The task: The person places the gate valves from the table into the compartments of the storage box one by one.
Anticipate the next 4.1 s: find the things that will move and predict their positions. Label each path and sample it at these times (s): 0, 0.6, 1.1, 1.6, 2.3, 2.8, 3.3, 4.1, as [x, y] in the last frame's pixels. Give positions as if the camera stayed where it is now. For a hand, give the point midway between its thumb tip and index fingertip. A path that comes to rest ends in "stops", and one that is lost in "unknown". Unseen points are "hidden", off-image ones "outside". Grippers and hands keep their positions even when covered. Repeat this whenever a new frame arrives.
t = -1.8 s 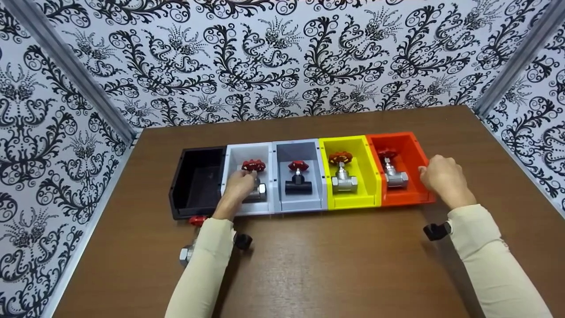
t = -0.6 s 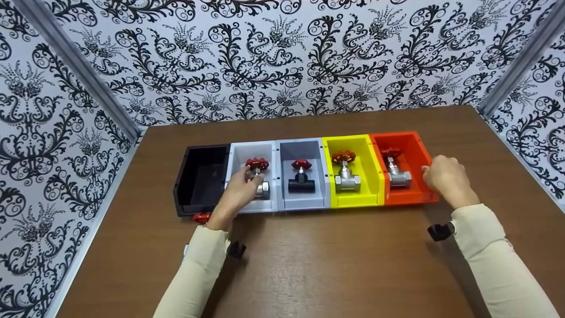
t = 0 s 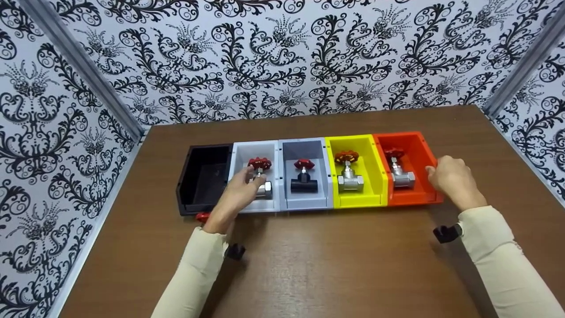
left hand: [262, 174] [251, 182] [229, 195] [208, 203] [194, 214] [196, 217] [196, 218] [209, 223]

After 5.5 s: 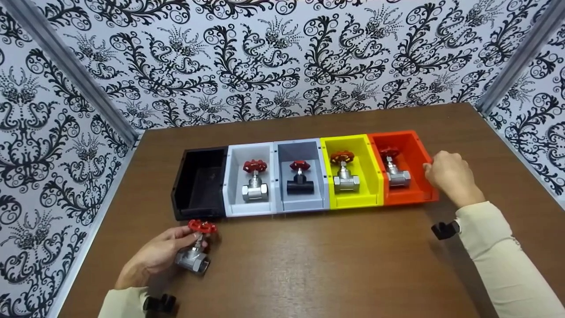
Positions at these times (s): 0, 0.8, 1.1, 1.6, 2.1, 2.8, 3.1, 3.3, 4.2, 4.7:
silver gate valve with red handwheel: [197, 248] [193, 248] [196, 247] [197, 246] [195, 243] [192, 227] [190, 226] [189, 226] [195, 213] [195, 206]
left hand: [206, 238] [205, 239] [207, 243] [208, 244] [205, 243] [201, 223] [198, 222] [198, 220] [204, 206] [204, 199]

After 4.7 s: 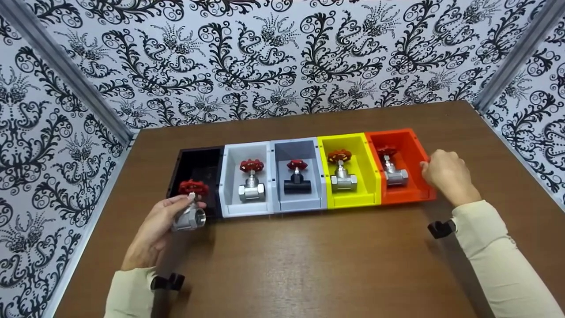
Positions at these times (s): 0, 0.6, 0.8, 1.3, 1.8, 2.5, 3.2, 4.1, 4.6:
silver gate valve with red handwheel: [191, 207] [193, 197] [195, 195] [197, 191] [198, 186] [200, 182] [203, 182] stops
left hand: [200, 200] [200, 191] [202, 189] [203, 185] [204, 181] [207, 176] [210, 177] stops

